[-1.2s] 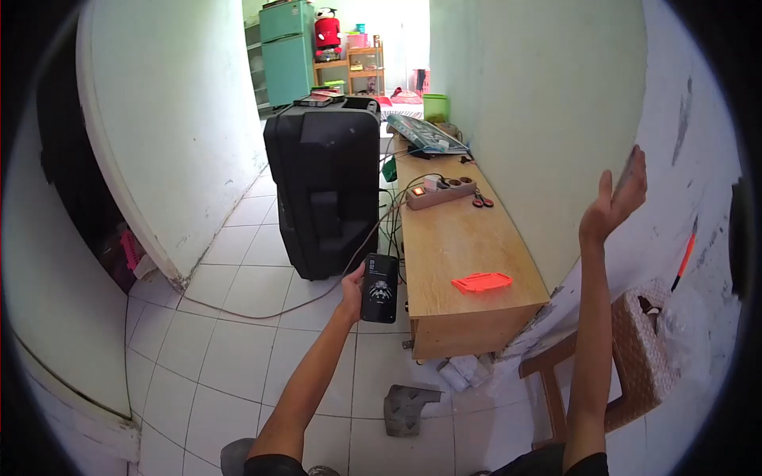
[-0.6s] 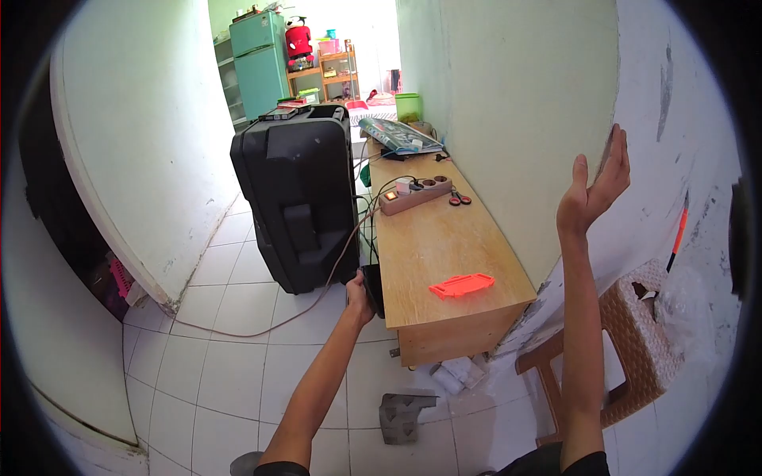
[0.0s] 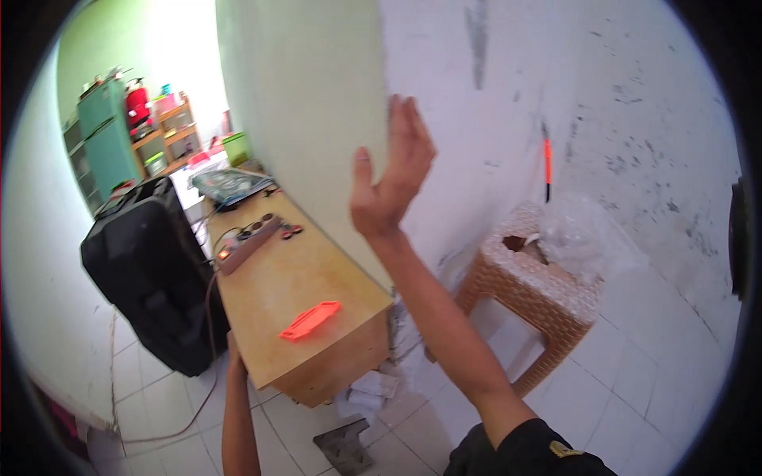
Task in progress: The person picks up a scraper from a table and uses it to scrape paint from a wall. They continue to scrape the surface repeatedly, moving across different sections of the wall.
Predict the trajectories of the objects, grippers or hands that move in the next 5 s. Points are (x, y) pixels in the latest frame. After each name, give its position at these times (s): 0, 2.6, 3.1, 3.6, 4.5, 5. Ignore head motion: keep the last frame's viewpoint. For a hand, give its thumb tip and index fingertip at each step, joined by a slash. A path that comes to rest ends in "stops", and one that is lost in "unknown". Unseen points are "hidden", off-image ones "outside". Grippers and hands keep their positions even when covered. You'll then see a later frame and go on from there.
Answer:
orange-handled wall scraper: (548, 164) hidden hidden (594, 62) (584, 61) (586, 64)

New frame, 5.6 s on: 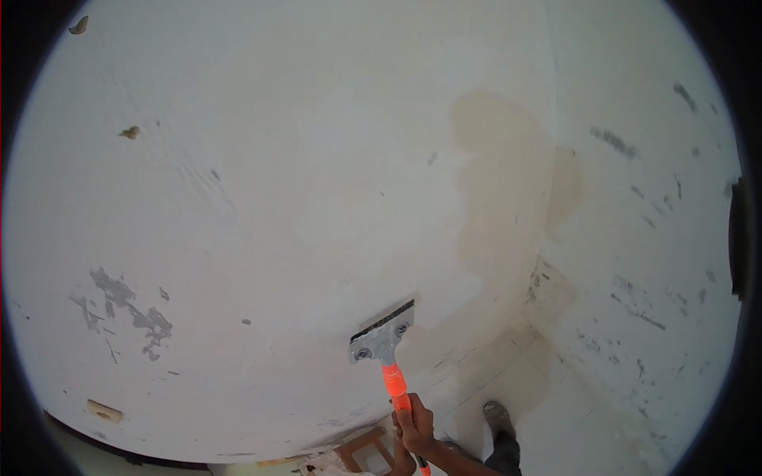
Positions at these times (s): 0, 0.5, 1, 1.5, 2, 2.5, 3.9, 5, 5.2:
orange-handled wall scraper: (398, 393) (374, 392) (367, 381) (360, 382) (358, 385) (359, 383) (366, 371) (363, 379) (371, 353)
left hand: (383, 423)/(395, 413) (371, 438)/(378, 435) (361, 434)/(369, 436) (357, 442)/(359, 440) (354, 445)/(360, 441) (359, 443)/(361, 442) (357, 435)/(360, 439) (360, 443)/(364, 442) (362, 432)/(372, 435)
right hand: (399, 408)/(394, 404) (377, 402)/(369, 399) (368, 389)/(363, 386) (362, 392)/(356, 390) (356, 396)/(350, 395) (362, 392)/(354, 393) (368, 386)/(354, 381) (366, 389)/(358, 391) (371, 372)/(361, 373)

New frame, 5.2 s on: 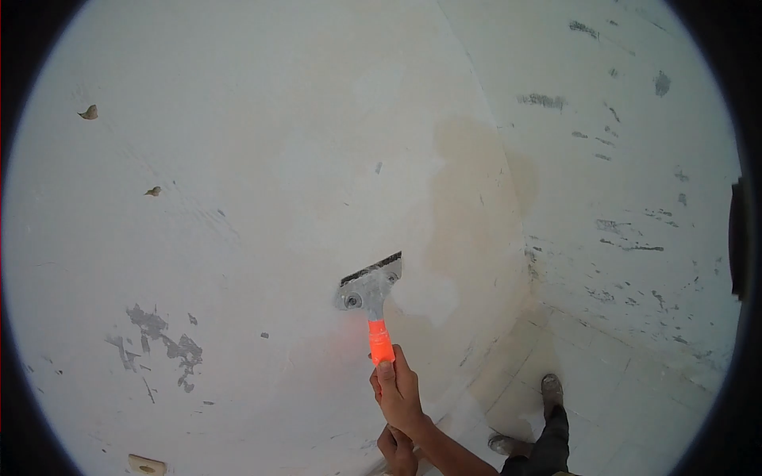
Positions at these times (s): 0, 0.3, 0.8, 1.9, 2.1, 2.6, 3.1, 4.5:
orange-handled wall scraper: (382, 352) (381, 367) (376, 354) (364, 372) (362, 363) (365, 363) (362, 349) (380, 314)
left hand: (395, 429)/(408, 434) (394, 436)/(406, 442) (390, 433)/(401, 439) (385, 440)/(399, 445) (384, 440)/(398, 445) (392, 429)/(409, 432) (383, 424)/(400, 433) (424, 395)/(438, 403)
right hand: (382, 363)/(376, 369) (382, 372)/(376, 376) (375, 360)/(370, 365) (361, 377)/(358, 381) (360, 373)/(356, 376) (360, 367)/(359, 368) (356, 355)/(355, 358) (377, 316)/(377, 309)

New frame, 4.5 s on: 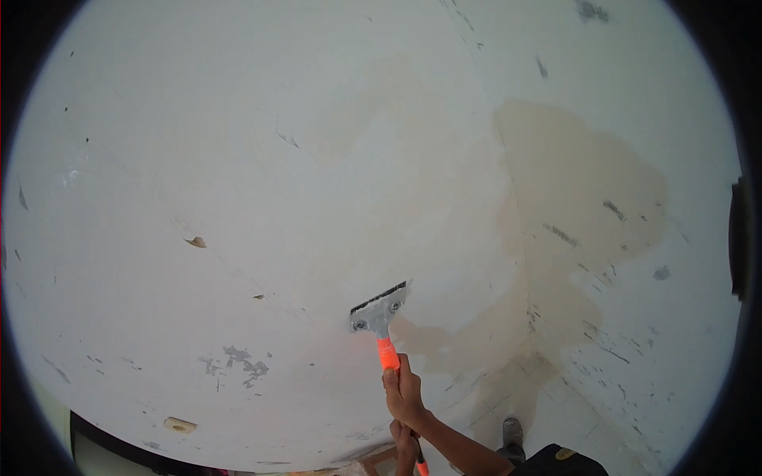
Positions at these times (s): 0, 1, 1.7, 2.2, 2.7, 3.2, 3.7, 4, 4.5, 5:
orange-handled wall scraper: (389, 361) (400, 364) (401, 370) (399, 368) (398, 369) (399, 371) (397, 368) (398, 368) (406, 363) (392, 364)
left hand: (403, 416)/(411, 423) (443, 406)/(444, 398) (444, 410)/(442, 401) (441, 408)/(441, 400) (443, 409)/(444, 401) (441, 412)/(443, 403) (438, 404)/(443, 396) (435, 400)/(440, 393) (436, 401)/(444, 394) (420, 403)/(430, 400)

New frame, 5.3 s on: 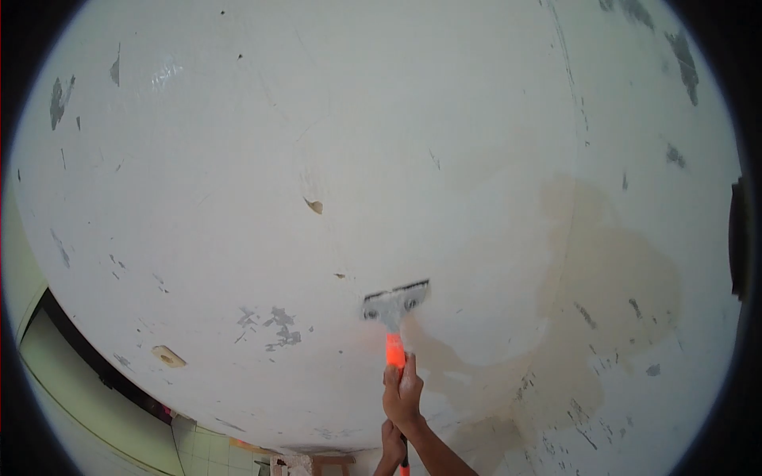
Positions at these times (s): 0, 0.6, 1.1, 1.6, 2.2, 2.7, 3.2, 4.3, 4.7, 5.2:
orange-handled wall scraper: (395, 358) (383, 359) (388, 367) (392, 365) (392, 356) (386, 360) (392, 341) (407, 385) (433, 419) (438, 411)
left hand: (400, 417)/(407, 421) (373, 421)/(385, 427) (376, 424)/(387, 431) (377, 426)/(390, 427) (376, 415)/(388, 425) (374, 418)/(387, 424) (371, 411)/(383, 425) (373, 427)/(380, 439) (391, 453)/(383, 455) (416, 451)/(414, 456)
right hand: (390, 366)/(394, 358) (375, 369)/(376, 367) (379, 371)/(380, 371) (382, 372)/(386, 367) (384, 364)/(385, 366) (379, 365)/(380, 366) (384, 350)/(385, 354) (474, 389)/(458, 375) (499, 464)/(508, 451) (462, 389)/(441, 386)

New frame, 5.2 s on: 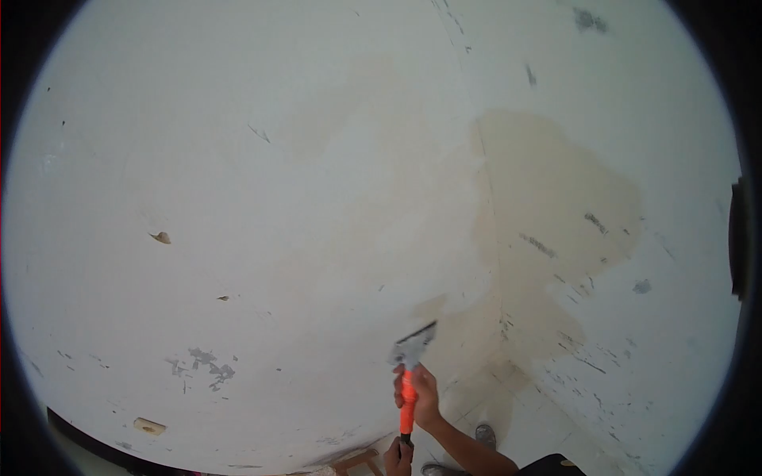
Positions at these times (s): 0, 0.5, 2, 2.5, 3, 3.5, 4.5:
orange-handled wall scraper: (408, 396) (381, 370) (380, 345) (382, 341) (383, 340) (382, 340) (379, 354)
left hand: (406, 441)/(409, 445) (377, 419)/(386, 429) (373, 404)/(385, 415) (376, 402)/(388, 416) (378, 402)/(392, 415) stops
right hand: (419, 369)/(398, 371) (390, 331)/(372, 340) (395, 297)/(376, 312) (393, 295)/(377, 310) (395, 292)/(377, 307) (393, 292)/(375, 306) (383, 304)/(367, 318)

